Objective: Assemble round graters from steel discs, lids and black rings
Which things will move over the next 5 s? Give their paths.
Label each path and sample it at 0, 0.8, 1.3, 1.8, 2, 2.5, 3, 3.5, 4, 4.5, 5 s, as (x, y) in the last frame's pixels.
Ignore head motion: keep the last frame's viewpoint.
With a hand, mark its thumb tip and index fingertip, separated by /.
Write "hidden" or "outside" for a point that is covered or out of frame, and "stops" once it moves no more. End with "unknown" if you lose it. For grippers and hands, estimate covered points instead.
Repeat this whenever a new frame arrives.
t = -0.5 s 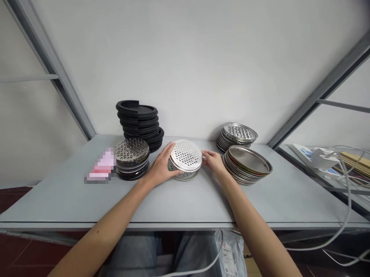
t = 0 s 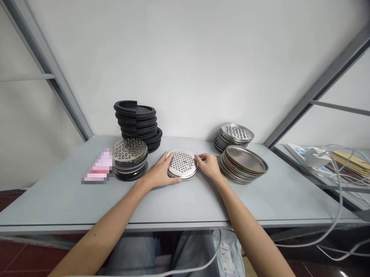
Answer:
perforated steel lid: (182, 164) (183, 167) (182, 159) (182, 157) (184, 158) (185, 147) (185, 151) (183, 154) stops
left hand: (180, 181)/(175, 152) (178, 184)/(178, 156) (180, 171)/(176, 153) (176, 161)/(174, 151) (176, 163)/(178, 154) (175, 156)/(176, 150) (176, 161)/(170, 142) (172, 158)/(176, 152) (177, 167)/(177, 154) (174, 161)/(176, 152) (177, 168)/(176, 155)
right hand: (196, 155)/(195, 162) (195, 157)/(197, 162) (191, 158)/(188, 154) (190, 161)/(190, 155) (190, 161)/(190, 155) (193, 156)/(191, 151) (194, 157)/(194, 152) (188, 162)/(192, 149) (194, 160)/(191, 154) (188, 162)/(187, 153) (186, 167)/(185, 162)

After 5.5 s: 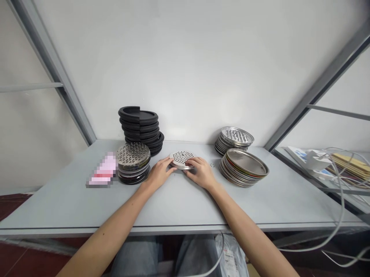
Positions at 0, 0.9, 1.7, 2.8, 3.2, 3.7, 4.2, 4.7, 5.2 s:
perforated steel lid: (183, 159) (184, 162) (184, 162) (192, 173) (193, 172) (193, 172) (193, 172) (197, 170) (202, 156)
black ring holder: (138, 115) (138, 115) (138, 115) (138, 115) (139, 114) (137, 114) (116, 103) (132, 98) (179, 155)
left hand: (175, 168)/(177, 159) (176, 172)/(176, 162) (179, 175)/(176, 162) (180, 157)/(182, 149) (132, 125)/(134, 113) (128, 120)/(130, 113) (109, 113)/(114, 106) (129, 108)/(131, 99) (171, 166)/(177, 159)
right hand: (187, 171)/(185, 164) (186, 173)/(185, 171) (185, 176)/(183, 170) (193, 163)/(191, 164) (193, 164)/(191, 163) (193, 164)/(191, 162) (184, 189)/(183, 166) (189, 181)/(188, 176) (203, 164)/(199, 153)

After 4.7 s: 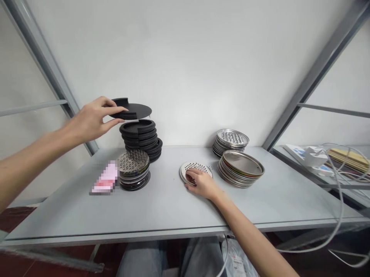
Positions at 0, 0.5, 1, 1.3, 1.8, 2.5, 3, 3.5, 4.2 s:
perforated steel lid: (195, 173) (199, 159) (201, 157) (195, 164) (189, 167) (184, 169) stops
black ring holder: (129, 110) (176, 159) (176, 178) (176, 167) (173, 165) (177, 167) (180, 172) stops
left hand: (127, 120)/(128, 111) (169, 170)/(175, 163) (169, 188)/(176, 181) (171, 179)/(176, 171) (174, 174)/(179, 167) (173, 175)/(175, 163) (175, 186)/(175, 164) (175, 186)/(171, 161) (175, 186)/(173, 166)
right hand: (188, 185)/(187, 180) (200, 167)/(196, 156) (206, 164)/(202, 153) (192, 175)/(185, 166) (188, 180)/(182, 170) (192, 168)/(193, 158) (191, 172)/(190, 159) (191, 184)/(192, 161) (190, 185)/(191, 161)

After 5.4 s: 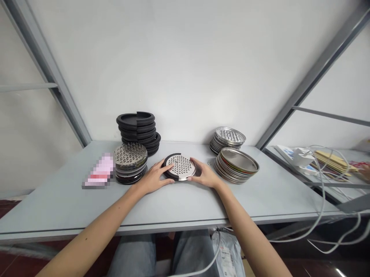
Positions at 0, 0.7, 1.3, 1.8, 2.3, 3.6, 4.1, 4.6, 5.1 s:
perforated steel lid: (180, 167) (180, 166) (180, 167) (180, 167) (181, 163) (186, 158) (189, 149) (194, 147) (195, 147)
black ring holder: (179, 168) (178, 167) (178, 168) (178, 168) (179, 165) (184, 159) (187, 149) (192, 147) (193, 147)
right hand: (188, 180)/(190, 157) (188, 180)/(190, 158) (188, 181)/(189, 158) (187, 181)/(188, 159) (187, 174)/(191, 154) (189, 168)/(187, 160) (187, 159)/(185, 155) (191, 160)/(189, 152) (187, 165)/(186, 157)

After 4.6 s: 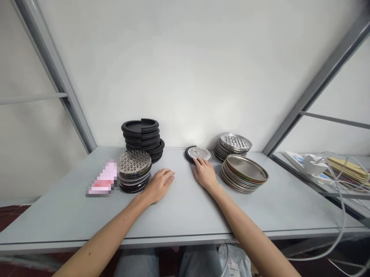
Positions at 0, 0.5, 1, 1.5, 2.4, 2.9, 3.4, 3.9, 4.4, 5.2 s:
shallow steel base lid: (247, 168) (247, 168) (247, 168) (247, 168) (249, 168) (249, 165) (204, 162) (186, 171) (184, 173) (183, 176)
left hand: (173, 176)/(176, 174) (175, 182)/(176, 177) (173, 179)/(174, 173) (174, 181)/(174, 175) (174, 181)/(173, 175) (173, 180)/(173, 175) (174, 180)/(173, 171) (176, 186)/(172, 167) (175, 182)/(173, 174) (173, 183)/(173, 172)
right hand: (196, 167)/(193, 159) (192, 172)/(190, 163) (192, 178)/(189, 173) (191, 180)/(189, 173) (223, 163)/(219, 155) (238, 162)/(235, 156) (207, 174)/(200, 171) (184, 182)/(178, 181) (192, 171)/(190, 168) (188, 185)/(188, 166)

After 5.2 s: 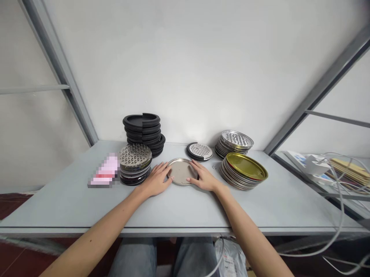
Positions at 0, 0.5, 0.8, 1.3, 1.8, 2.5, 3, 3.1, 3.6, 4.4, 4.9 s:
perforated steel grater disc: (135, 155) (135, 155) (135, 155) (137, 152) (170, 162) (192, 155) (185, 168) (184, 170) (181, 173) stops
left hand: (173, 177)/(173, 167) (173, 174)/(176, 165) (151, 152)/(143, 139) (147, 156)/(136, 139) (175, 178)/(171, 147) (179, 176)/(174, 154) (180, 186)/(177, 163) (180, 188)/(178, 163) (179, 189)/(177, 162) (177, 188)/(175, 162) (177, 188)/(176, 166)
right hand: (188, 180)/(188, 161) (187, 177)/(189, 163) (187, 176)/(189, 163) (187, 177)/(188, 164) (192, 167)/(189, 161) (202, 157)/(201, 155) (195, 164)/(194, 160) (195, 165)/(193, 162) (193, 167)/(191, 166) (195, 166)/(192, 163) (194, 166)/(192, 166)

